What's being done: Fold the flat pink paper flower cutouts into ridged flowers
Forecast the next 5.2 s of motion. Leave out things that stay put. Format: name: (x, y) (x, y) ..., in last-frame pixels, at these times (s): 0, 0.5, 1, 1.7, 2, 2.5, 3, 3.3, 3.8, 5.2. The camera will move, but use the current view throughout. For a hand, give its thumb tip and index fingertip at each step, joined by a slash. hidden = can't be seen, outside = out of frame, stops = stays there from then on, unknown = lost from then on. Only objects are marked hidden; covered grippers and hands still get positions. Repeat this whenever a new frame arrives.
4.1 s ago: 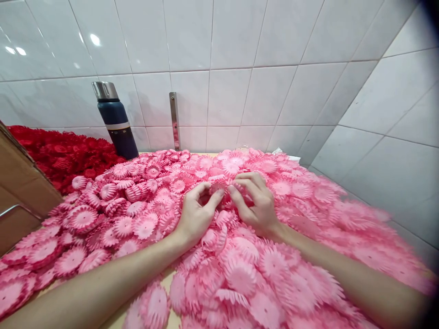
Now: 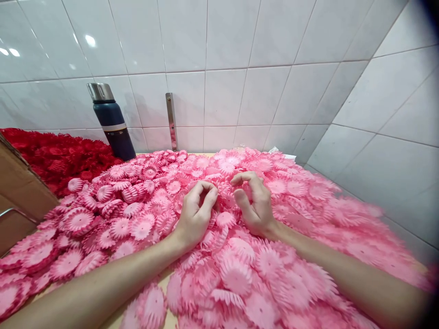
pink paper flower cutout: (221, 189) (221, 191) (221, 193) (220, 190) (216, 197) (219, 192) (221, 188) stops
left hand: (216, 190)/(216, 198) (223, 191)/(221, 204) (211, 190)/(213, 209) (218, 191)/(211, 206) (211, 191)/(208, 210) (220, 190)/(218, 203) stops
right hand: (233, 190)/(232, 186) (228, 192)/(226, 194) (234, 184)/(233, 186) (227, 186)/(230, 195) (237, 180)/(241, 188) (225, 195)/(222, 194) (228, 194)/(227, 195) (229, 196)/(227, 197) (230, 194)/(228, 197) (226, 191)/(227, 196)

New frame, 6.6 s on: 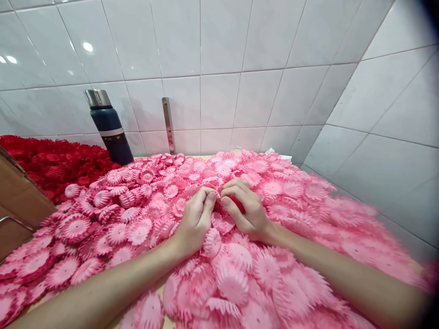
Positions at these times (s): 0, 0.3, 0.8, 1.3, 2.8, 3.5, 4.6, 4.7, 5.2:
pink paper flower cutout: (217, 194) (218, 193) (216, 195) (216, 195) (223, 193) (220, 193) (217, 193) (219, 194) (216, 203)
left hand: (215, 193)/(218, 206) (215, 194)/(217, 206) (224, 198)/(214, 205) (219, 197)/(216, 200) (225, 199)/(219, 212) (222, 198)/(219, 211) (216, 198)/(210, 215) (216, 198)/(209, 216) (209, 203)/(204, 220)
right hand: (225, 199)/(222, 203) (226, 199)/(224, 202) (230, 202)/(220, 204) (229, 196)/(223, 200) (228, 190)/(227, 195) (227, 192)/(226, 196) (225, 188)/(224, 195) (228, 186)/(227, 193) (243, 177)/(240, 186)

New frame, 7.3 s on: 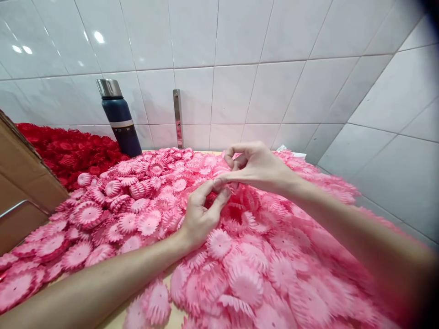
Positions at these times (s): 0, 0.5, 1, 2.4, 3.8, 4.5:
small pink paper flower cutout: hidden hidden (201, 152) (194, 150) (222, 181) hidden
left hand: (228, 190)/(227, 198) (232, 212)/(222, 215) (229, 220)/(231, 220) (227, 207)/(229, 204) (220, 188)/(212, 192) (233, 198)/(233, 188)
right hand: (213, 183)/(232, 173) (215, 154)/(231, 164) (200, 166)/(208, 160) (194, 147)/(194, 152) (235, 182)/(233, 184) (235, 179)/(242, 191)

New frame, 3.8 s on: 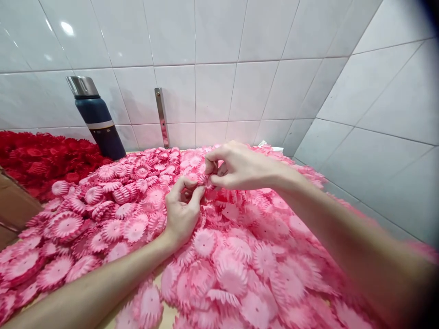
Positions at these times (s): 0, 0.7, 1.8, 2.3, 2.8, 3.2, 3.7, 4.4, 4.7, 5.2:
small ridged pink paper flower: hidden hidden hidden (254, 168) (229, 190) (248, 202) (245, 208) stops
left hand: (205, 187)/(198, 192) (218, 196)/(217, 187) (223, 198)/(224, 194) (221, 200)/(220, 185) (221, 199)/(218, 184) (219, 199)/(217, 193) (225, 205)/(223, 198) (227, 206)/(225, 185) (226, 207)/(226, 187) (227, 208)/(229, 188)
right hand: (219, 181)/(217, 183) (217, 178)/(225, 189) (287, 223)/(299, 218) (259, 181)/(257, 178) (228, 193)/(232, 185) (237, 182)/(240, 198) (226, 196)/(226, 203) (231, 197)/(230, 199) (231, 195)/(229, 199) (231, 199)/(231, 203)

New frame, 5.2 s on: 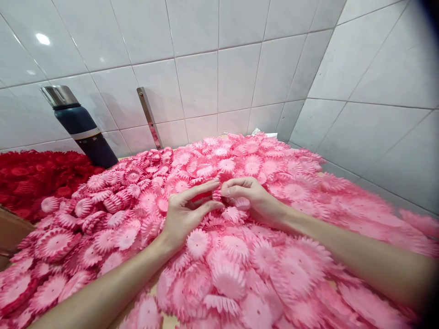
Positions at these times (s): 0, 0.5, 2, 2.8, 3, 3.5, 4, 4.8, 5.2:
small ridged pink paper flower: (241, 203) (241, 204) (227, 194) (208, 196) (211, 196) (211, 195) (213, 192) stops
left hand: (220, 204)/(219, 182) (220, 202)/(218, 182) (194, 180)/(194, 173) (207, 187)/(205, 204) (213, 191)/(213, 204) (212, 192)/(208, 206) (210, 189)/(213, 199) (209, 191)/(212, 193) (210, 191)/(212, 195)
right hand: (223, 194)/(223, 198) (221, 193)/(220, 198) (221, 192)/(234, 200) (216, 201)/(213, 189) (216, 200)/(213, 192) (217, 196)/(213, 189) (216, 196)/(212, 184) (215, 200)/(212, 189) (216, 192)/(216, 200)

